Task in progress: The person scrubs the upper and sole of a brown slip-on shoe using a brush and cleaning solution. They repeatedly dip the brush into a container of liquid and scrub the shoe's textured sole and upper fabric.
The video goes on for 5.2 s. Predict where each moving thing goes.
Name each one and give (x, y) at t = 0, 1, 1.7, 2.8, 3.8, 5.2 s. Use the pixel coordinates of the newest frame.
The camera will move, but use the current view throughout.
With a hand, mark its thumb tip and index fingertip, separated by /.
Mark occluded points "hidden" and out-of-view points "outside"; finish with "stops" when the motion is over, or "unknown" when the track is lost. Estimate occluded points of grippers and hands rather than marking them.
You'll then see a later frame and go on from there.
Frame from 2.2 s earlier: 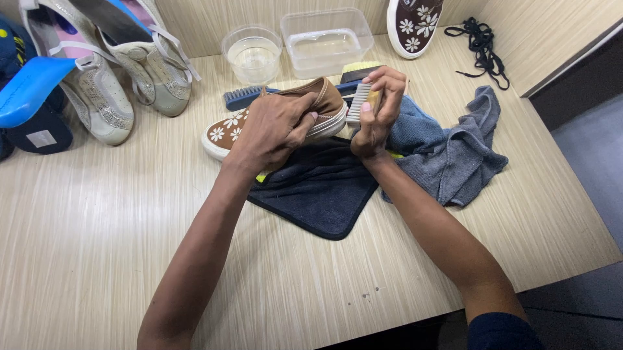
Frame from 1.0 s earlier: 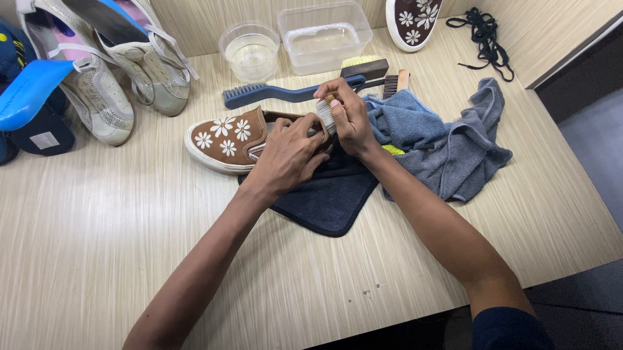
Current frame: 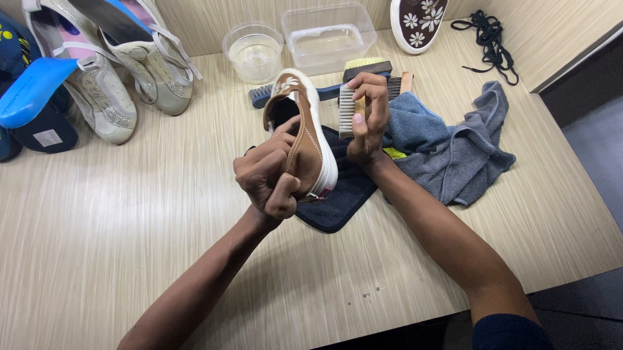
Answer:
brown slip-on shoe with white flowers: (304, 141) (311, 134) (313, 131) (304, 136) (283, 132) (283, 131)
wooden brush with white bristles: (351, 110) (348, 109) (321, 139) (351, 112) (343, 112) (339, 101)
left hand: (297, 176)/(284, 185) (274, 152)/(262, 155) (285, 155)/(269, 159) (274, 146)/(282, 160) (264, 159)/(276, 161) (301, 144)/(300, 123)
right hand: (356, 116)/(355, 103) (349, 103)/(354, 98) (317, 145)/(326, 138) (352, 101)/(356, 97) (345, 108)/(347, 104) (315, 114)/(347, 104)

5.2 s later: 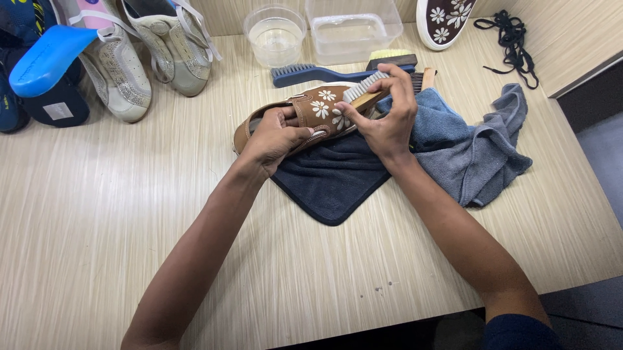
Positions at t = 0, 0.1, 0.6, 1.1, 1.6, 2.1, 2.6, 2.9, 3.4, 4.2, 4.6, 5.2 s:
brown slip-on shoe with white flowers: (304, 119) (305, 116) (302, 110) (305, 114) (303, 112) (303, 113) (302, 113) (303, 114) (301, 111) (287, 110) (263, 98) (278, 96)
wooden brush with white bristles: (366, 91) (360, 96) (351, 113) (345, 112) (339, 107) (347, 101) (337, 111) (345, 103) (348, 96) (372, 79) (371, 102) (378, 96)
dark navy cloth with yellow underside: (329, 180) (329, 180) (329, 180) (329, 180) (329, 180) (329, 180) (329, 180) (329, 180) (329, 180) (329, 180) (329, 180) (318, 166)
left hand: (322, 133)/(321, 111) (323, 120)/(315, 113) (321, 122)/(314, 107) (308, 132)/(302, 144) (304, 123)/(313, 130) (302, 117)/(319, 110) (300, 115)/(311, 109) (307, 112)/(317, 106) (302, 110)/(303, 136) (272, 101)/(267, 131) (259, 66)/(268, 81) (283, 87)/(282, 86)
right hand: (340, 103)/(374, 95) (336, 111)/(368, 97) (326, 134)/(345, 101) (320, 131)/(339, 105) (318, 132)/(342, 110) (324, 125)/(341, 97) (306, 148)/(320, 99) (327, 124)/(352, 100) (353, 103)/(356, 81) (378, 84)/(371, 67) (323, 130)/(330, 107) (331, 127)/(336, 101)

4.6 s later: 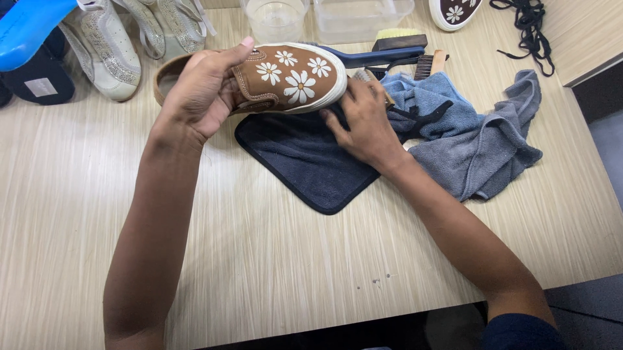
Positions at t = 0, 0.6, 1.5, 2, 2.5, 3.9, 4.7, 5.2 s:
brown slip-on shoe with white flowers: (258, 78) (274, 76) (270, 88) (269, 103) (284, 127) (311, 78) (310, 69) (305, 71)
dark navy cloth with yellow underside: (316, 156) (314, 155) (305, 160) (331, 155) (329, 158) (303, 156) stops
light blue cloth: (435, 103) (435, 103) (435, 103) (435, 103) (435, 103) (435, 103) (417, 111) (418, 100)
left hand: (253, 41)/(263, 60) (279, 67)/(279, 65) (281, 96)/(275, 73) (291, 75)/(276, 89) (277, 115)/(274, 115) (276, 116)/(286, 71) (286, 115)/(277, 60) (281, 121)/(270, 64)
right hand: (323, 114)/(330, 90) (331, 112)/(337, 83) (315, 136)/(311, 94) (314, 151)/(300, 122) (331, 96)/(318, 93) (394, 55)/(371, 59) (391, 114)/(390, 87) (442, 98)/(446, 95)

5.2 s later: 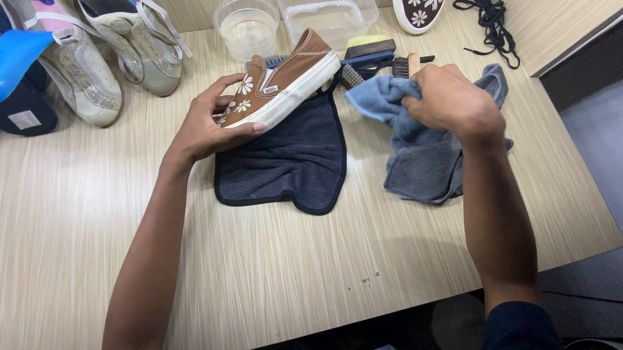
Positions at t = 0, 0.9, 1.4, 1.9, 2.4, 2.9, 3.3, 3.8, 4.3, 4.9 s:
brown slip-on shoe with white flowers: (279, 83) (283, 89) (283, 110) (287, 109) (279, 102) (278, 102) (265, 95) (273, 105) (254, 126) (263, 156)
dark block brush with yellow bristles: (370, 46) (365, 44) (387, 26) outside (317, 6) outside outside outside outside outside
light blue cloth: (389, 102) (355, 129) stops
left hand: (260, 132)/(246, 78) (273, 131)/(256, 80) (271, 157)/(262, 108) (266, 165)/(266, 109) (257, 149)/(251, 101) (258, 150)/(249, 103) (241, 131)/(219, 90) (203, 97)/(204, 76) (164, 101)/(188, 90) (258, 75)/(286, 77)
right hand: (414, 99)/(418, 96) (345, 49)/(391, 32) (379, 37)/(397, 18) (323, 3)/outside (320, 26)/outside (318, 18)/outside (318, 12)/outside (318, 15)/outside (308, 5)/outside outside

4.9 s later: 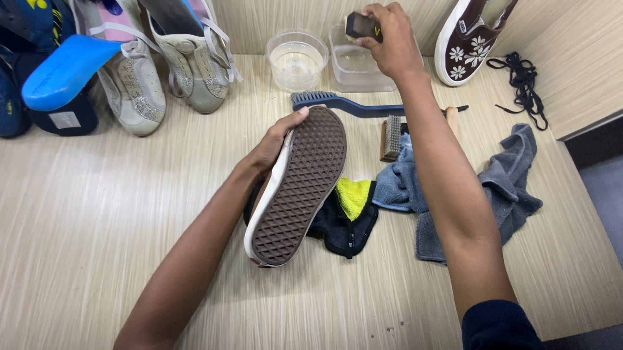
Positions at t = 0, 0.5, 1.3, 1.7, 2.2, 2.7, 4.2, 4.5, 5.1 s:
brown slip-on shoe with white flowers: (297, 187) (304, 194) (298, 206) (304, 203) (303, 208) (297, 197) (286, 159) stops
dark block brush with yellow bristles: (363, 27) (333, 91) (329, 144) (343, 148) (347, 158) (348, 147) (374, 102) (365, 78) (355, 50)
left hand: (306, 109)/(329, 113) (315, 142)/(328, 123) (321, 175)/(328, 133) (314, 125)/(323, 112) (326, 134)/(340, 133) (325, 124)/(316, 110) (332, 190)/(304, 122) stops
right hand: (358, 41)/(363, 15) (343, 103)/(333, 79) (319, 175)/(314, 145) (326, 175)/(334, 155) (340, 186)/(331, 159) (337, 159)/(340, 132) (353, 101)/(366, 90) (368, 43)/(379, 48) (339, 53)/(371, 33)

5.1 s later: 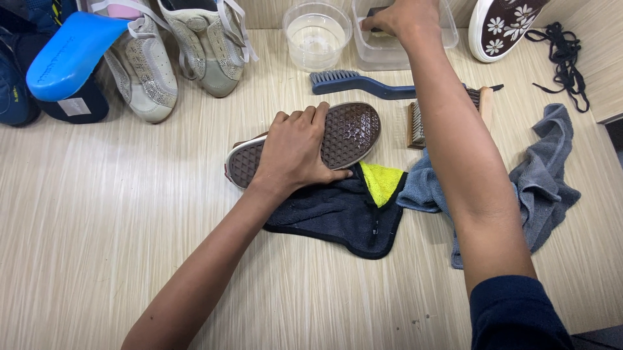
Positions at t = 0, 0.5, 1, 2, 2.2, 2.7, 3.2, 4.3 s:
brown slip-on shoe with white flowers: (304, 146) (304, 145) (304, 145) (311, 156) (313, 160) (324, 163) stops
dark block brush with yellow bristles: (378, 21) (393, 5) (418, 5) (378, 118) (355, 137) (361, 141) (373, 153) (392, 138)
left hand: (353, 179)/(324, 105) (353, 179)/(324, 105) (354, 179)/(324, 104) (337, 200)/(335, 115) (342, 198)/(335, 116) (359, 195)/(330, 130) (363, 196)/(331, 129) (358, 194)/(330, 131)
right hand: (359, 26)/(396, 1) outside outside/(400, 4) (361, 118)/(375, 98) (350, 131)/(361, 105) (354, 150)/(363, 115) (364, 169)/(368, 135) (384, 146)/(388, 123)

